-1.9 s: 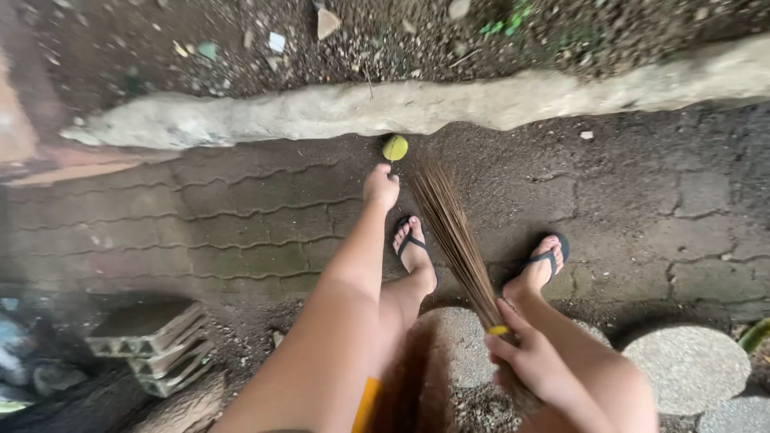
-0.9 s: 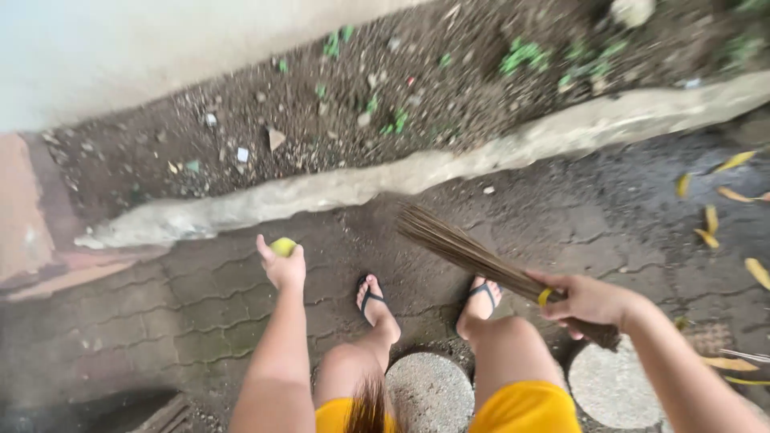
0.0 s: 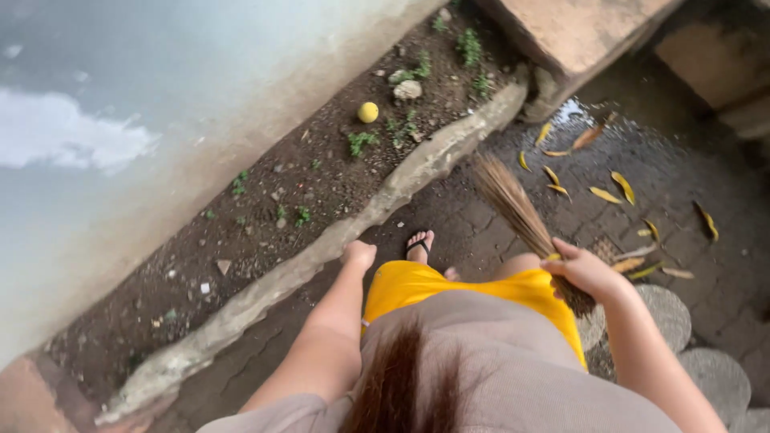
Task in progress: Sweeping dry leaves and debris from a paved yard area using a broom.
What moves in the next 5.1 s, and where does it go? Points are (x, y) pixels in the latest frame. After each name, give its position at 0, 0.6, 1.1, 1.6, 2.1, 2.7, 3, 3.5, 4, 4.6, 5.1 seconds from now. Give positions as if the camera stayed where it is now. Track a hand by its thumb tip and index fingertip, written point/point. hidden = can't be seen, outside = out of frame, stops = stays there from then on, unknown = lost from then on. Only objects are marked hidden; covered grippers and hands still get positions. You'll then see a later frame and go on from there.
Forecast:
stick broom with yellow band: (532, 231) (663, 159) (635, 148) outside (664, 137) (742, 125) (695, 56) (755, 93) outside outside outside
large orange-brown leaf: (587, 137) (587, 137) (587, 137) (587, 137) (587, 137) (705, 165) outside stops
curved yellow leaf: (623, 186) (623, 186) (623, 186) (739, 214) outside stops
left hand: (374, 244)/(364, 245) (486, 171)/(475, 166) (588, 179)/(574, 170) (541, 159)/(529, 153) (559, 141)/(550, 133) (544, 157)/(532, 154) (576, 149)/(562, 147) (696, 132)/(681, 131) (739, 135)/(719, 133) (752, 141)/(733, 136) (707, 151)/(695, 144)
right hand: (542, 264)/(552, 241) (666, 178)/(657, 180) (617, 151)/(615, 157) (742, 192)/(752, 200) (623, 130)/(645, 143) (707, 134)/(712, 138) (690, 70)/(688, 71) (748, 99)/(742, 105) outside outside outside

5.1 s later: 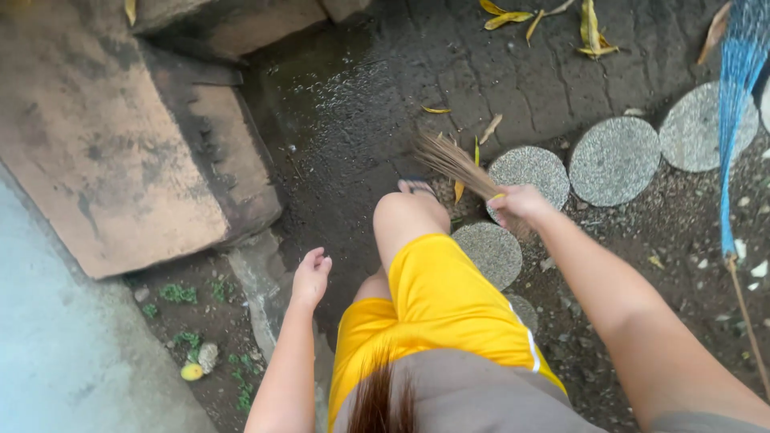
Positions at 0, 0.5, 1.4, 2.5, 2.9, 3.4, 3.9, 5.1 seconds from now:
stick broom with yellow band: (472, 178) (545, 194) (567, 166) (534, 51) (409, 260) (400, 267) (417, 281) (375, 242)
orange leaf: (458, 189) (475, 182) (498, 115) hidden hidden hidden hidden hidden
left hand: (328, 259)/(321, 248) (347, 273)/(338, 261) (373, 270)/(366, 257) (337, 271)/(328, 264) (394, 315)/(383, 314) (427, 341)/(416, 343) (450, 370)/(438, 373) (465, 361)/(452, 375)
right hand: (496, 197)/(500, 181) (554, 219)/(555, 208) (567, 203)/(569, 192) (494, 113)/(527, 80) (444, 285)/(439, 275) (443, 284)/(444, 271) (455, 303)/(457, 295) (414, 257)/(406, 239)

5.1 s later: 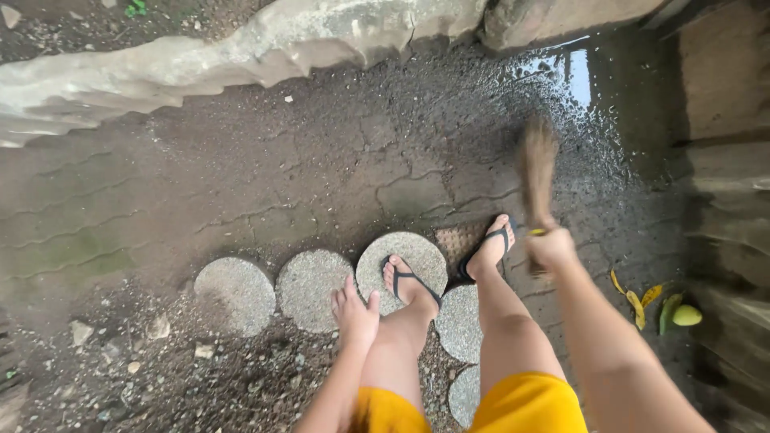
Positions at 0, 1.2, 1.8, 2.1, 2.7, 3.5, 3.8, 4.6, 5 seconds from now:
stick broom with yellow band: (538, 192) (476, 116) (445, 99) (328, 168) (256, 201) (224, 177) (229, 178) (277, 201) (384, 217)
left hand: (378, 293)/(351, 273) (399, 278)/(375, 267) (372, 257)/(344, 237) (347, 267)/(333, 251) (319, 268)/(314, 253) (297, 278)/(302, 275) (304, 296)/(304, 288) (322, 318)/(317, 313) (249, 314)/(246, 308)
right hand: (519, 239)/(529, 228) (497, 183)/(494, 146) (451, 161)/(459, 140) (341, 220)/(348, 194) (294, 236)/(287, 209) (258, 212)/(259, 192) (283, 224)/(265, 193) (321, 254)/(315, 214) (369, 265)/(386, 252)

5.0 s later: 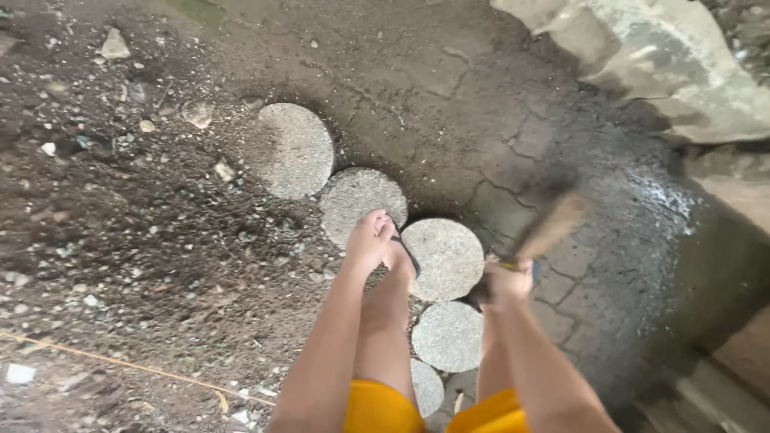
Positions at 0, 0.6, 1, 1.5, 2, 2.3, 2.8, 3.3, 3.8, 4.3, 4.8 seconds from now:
stick broom with yellow band: (539, 238) (453, 182) (290, 150) (350, 178) (428, 143) (333, 115) (459, 65) (531, 17) (489, 7) outside (335, 11)
left hand: (389, 224)/(381, 212) (305, 216)/(293, 204) (271, 243)/(264, 235) (299, 252)/(296, 245) (292, 228)/(289, 221) (313, 223)/(309, 215) (398, 122)/(390, 117) (415, 40)/(405, 37) (324, 50)/(317, 46) (286, 76)/(278, 74) (235, 122)/(231, 125)
right hand: (488, 260)/(506, 261) (420, 240)/(446, 218) (291, 205)/(311, 178) (334, 228)/(353, 207) (393, 176)/(399, 182) (356, 183)/(364, 144) (452, 114)/(463, 92) (486, 49)/(489, 56) (472, 77)/(478, 71) (436, 60)/(450, 52) (362, 74)/(374, 43)

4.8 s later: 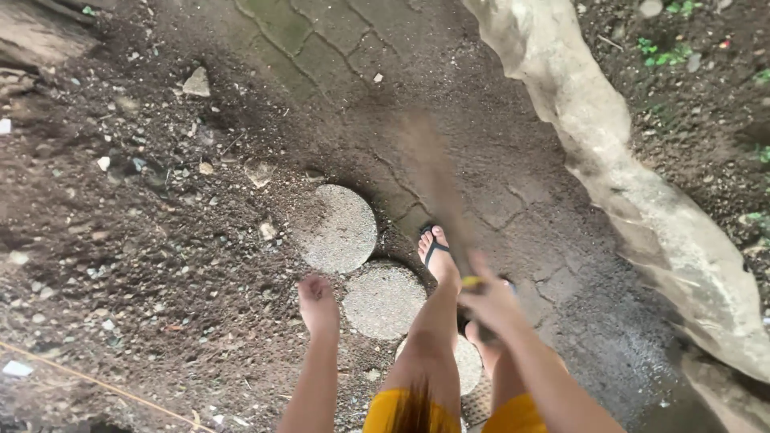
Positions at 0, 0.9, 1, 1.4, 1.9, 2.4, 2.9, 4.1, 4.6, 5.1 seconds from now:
stick broom with yellow band: (446, 216) (362, 224) (348, 231) (427, 189) (485, 149) (412, 138) (372, 133) (373, 24) (231, 40) (191, 74)
left hand: (324, 280)/(317, 277) (326, 277)/(320, 274) (322, 277)/(316, 265) (340, 265)/(335, 258) (360, 256)/(346, 253) (406, 212)/(396, 206) (396, 209)/(385, 203) (272, 131)/(271, 128) (277, 204)/(274, 199) (253, 203)/(253, 196)
right hand: (457, 297)/(472, 256) (373, 289)/(384, 254) (387, 289)/(380, 246) (417, 251)/(427, 227) (464, 222)/(463, 181) (442, 200)/(431, 160) (441, 172)/(415, 132) (440, 77)/(423, 26) (312, 94)/(296, 58) (288, 114)/(262, 78)

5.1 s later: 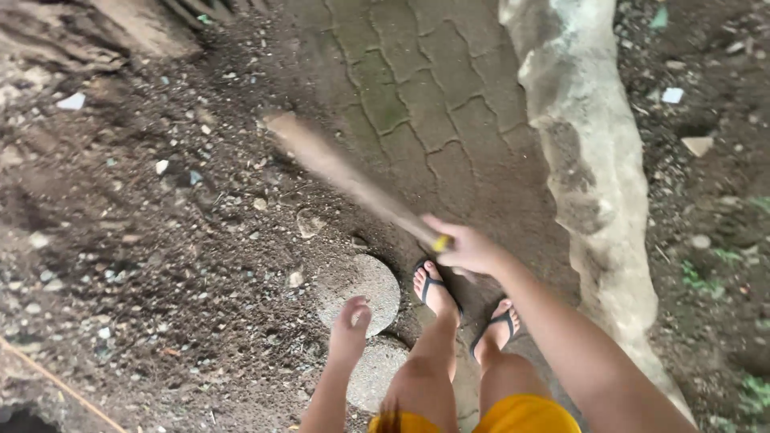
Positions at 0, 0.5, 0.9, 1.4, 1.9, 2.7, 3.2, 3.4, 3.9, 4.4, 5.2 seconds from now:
stick broom with yellow band: (367, 192) (493, 248) (435, 251) (434, 311) (477, 316) (556, 317) (575, 367) (441, 341) (479, 344) (559, 334) (425, 307)
left hand: (368, 311)/(362, 297) (404, 317)/(398, 306) (464, 332)/(460, 322) (460, 361)/(455, 353) (480, 385)/(472, 374) (443, 410)/(437, 400) outside/(401, 426) (407, 429)/(397, 417) (406, 428)/(395, 414) (406, 417)/(393, 404) (476, 358)/(460, 343)
right hand: (446, 266)/(426, 218) (557, 329)/(545, 278) (519, 308)/(488, 267) (513, 368)/(486, 325) (562, 384)/(533, 333) (534, 376)/(545, 349) (542, 420)/(554, 385) (455, 400)/(452, 355) (465, 396)/(477, 373) (538, 401)/(550, 375) (494, 360)/(467, 315)

